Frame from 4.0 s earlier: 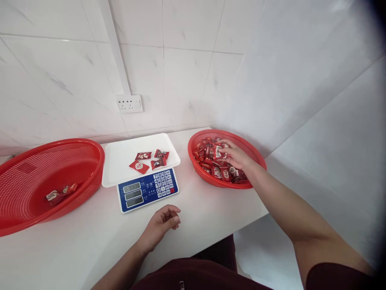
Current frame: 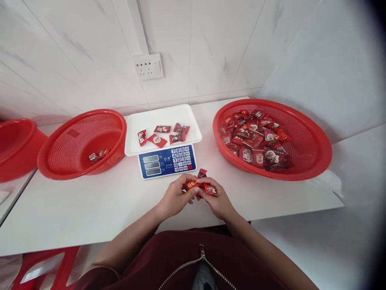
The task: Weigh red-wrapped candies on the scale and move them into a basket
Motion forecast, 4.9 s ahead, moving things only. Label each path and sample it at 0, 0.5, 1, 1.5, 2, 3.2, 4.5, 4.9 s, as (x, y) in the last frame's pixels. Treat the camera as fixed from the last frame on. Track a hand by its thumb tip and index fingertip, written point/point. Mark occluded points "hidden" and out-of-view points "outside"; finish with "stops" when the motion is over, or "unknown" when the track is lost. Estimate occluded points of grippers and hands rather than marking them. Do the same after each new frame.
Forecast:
dark maroon candy: (202, 173) (195, 178) (190, 205) (182, 184) (184, 184) (160, 135) stops
small red candy: (210, 190) (211, 183) (201, 200) (197, 187) (202, 184) (190, 201) (181, 190) (181, 191)
small orange-red candy: hidden (202, 197) (193, 216) (190, 196) hidden hidden (189, 198) (188, 201)
left hand: (199, 188)/(199, 182) (181, 184)/(179, 179) (186, 198)/(187, 200) (179, 184)/(176, 188) (178, 179)/(178, 187) (190, 205)/(196, 197) (177, 189)/(183, 190) (182, 194)/(183, 196)
right hand: (197, 190)/(197, 183) (206, 191)/(200, 181) (195, 212)/(189, 202) (187, 190)/(185, 181) (190, 183)/(191, 185) (188, 207)/(183, 203) (185, 192)/(184, 193) (185, 194)/(188, 201)

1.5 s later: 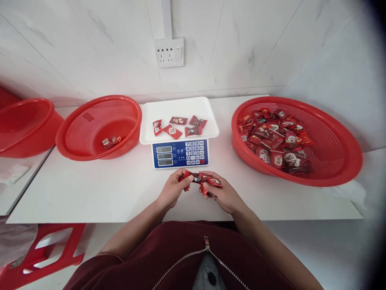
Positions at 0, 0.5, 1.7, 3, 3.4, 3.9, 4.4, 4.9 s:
dark maroon candy: (195, 177) (197, 178) (177, 126) stops
small red candy: (213, 181) (218, 179) (203, 195) (195, 183) stops
left hand: (195, 177)/(190, 181) (193, 172)/(193, 179) (204, 198)/(210, 192) (192, 181)/(198, 183) (197, 187)/(197, 189) (196, 187)/(193, 193) (199, 191)/(199, 196) (195, 184)/(192, 193)
right hand: (203, 184)/(200, 174) (206, 177)/(206, 179) (200, 200)/(195, 196) (199, 185)/(198, 186) (200, 187)/(203, 195) (200, 187)/(200, 190) stops

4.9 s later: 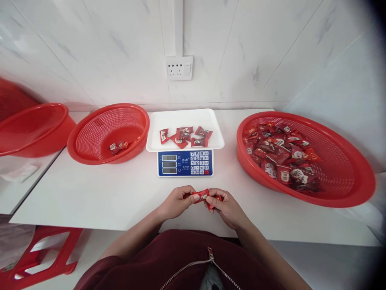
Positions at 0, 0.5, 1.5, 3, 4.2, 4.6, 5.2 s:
red perforated basket: (109, 134) (109, 134) (109, 134) (109, 134) (104, 144) stops
small red candy: (201, 195) (174, 140) (183, 135) hidden hidden hidden hidden
small orange-red candy: (210, 205) (208, 207) (211, 206) (200, 198) (205, 197) stops
left hand: (200, 195)/(196, 203) (171, 142)/(172, 152) (180, 139)/(180, 147) (206, 206)/(203, 185) (137, 149)/(137, 152) (171, 135)/(170, 136) (160, 137)/(161, 140)
right hand: (206, 197)/(206, 201) (205, 199)/(204, 199) (207, 200)/(204, 196) (200, 196)/(197, 198) (207, 193)/(204, 193) stops

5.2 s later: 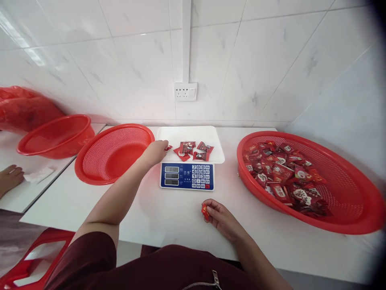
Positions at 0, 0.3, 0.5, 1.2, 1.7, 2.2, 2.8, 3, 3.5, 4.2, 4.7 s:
red candy with round logo: (182, 154) (182, 154) (182, 154) (182, 154) (181, 155) (159, 144) (114, 169) stops
long dark red candy: (188, 143) (188, 143) (188, 143) (188, 143) (188, 143) (188, 143) (191, 143) (190, 143) (161, 149) (122, 156) (122, 156)
red and black candy: (200, 156) (200, 156) (200, 156) (200, 156) (200, 156) (200, 156) (200, 156) (200, 156) (200, 156) (191, 153) (161, 157)
red candy with white label: (168, 147) (135, 139) (111, 156) stops
dark maroon candy: (186, 148) (186, 148) (186, 148) (166, 138) (114, 176) stops
left hand: (165, 149)/(166, 152) (138, 140)/(141, 138) (168, 147)/(171, 145) (166, 142)/(168, 140) (173, 153)/(184, 154) (152, 144)/(157, 143) (189, 144)/(190, 143) (187, 145)/(189, 142) (158, 148)/(159, 140) (193, 152)/(191, 154) (183, 146)/(184, 141)

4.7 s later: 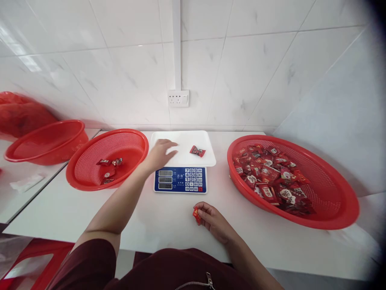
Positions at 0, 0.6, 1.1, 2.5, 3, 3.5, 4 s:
red and black candy: (154, 161) (121, 166) stops
red and black candy: (197, 151) (186, 150) hidden hidden hidden hidden hidden
small orange-red candy: (197, 214) (200, 215) (198, 202) (187, 155) stops
bunch of red candies: hidden hidden hidden hidden (257, 155) (246, 139) (188, 140)
left hand: (175, 151)/(177, 146) (183, 153)/(184, 148) (160, 181)/(164, 179) (191, 212)/(194, 215) (191, 212)/(195, 214) (189, 214)/(195, 215) (189, 217)/(195, 217)
right hand: (198, 210)/(197, 210) (200, 210)/(198, 209) (195, 197)/(195, 196) (241, 164)/(244, 154) (256, 155)/(257, 155) (253, 132)/(251, 133) (189, 134)/(188, 134)

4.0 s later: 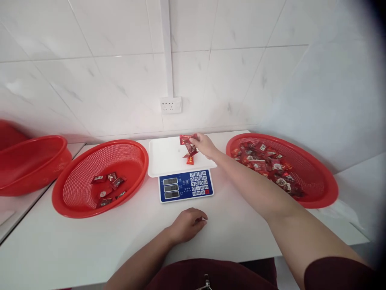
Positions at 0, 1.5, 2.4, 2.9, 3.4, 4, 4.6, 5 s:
bunch of red candies: (189, 145) (179, 158) stops
right hand: (191, 139)/(189, 140) (190, 156)/(179, 151) (236, 163)/(233, 158) (233, 160)/(233, 159) (255, 146)/(254, 146) (260, 146)/(258, 145) (258, 149)/(253, 150) (248, 168)/(247, 167)

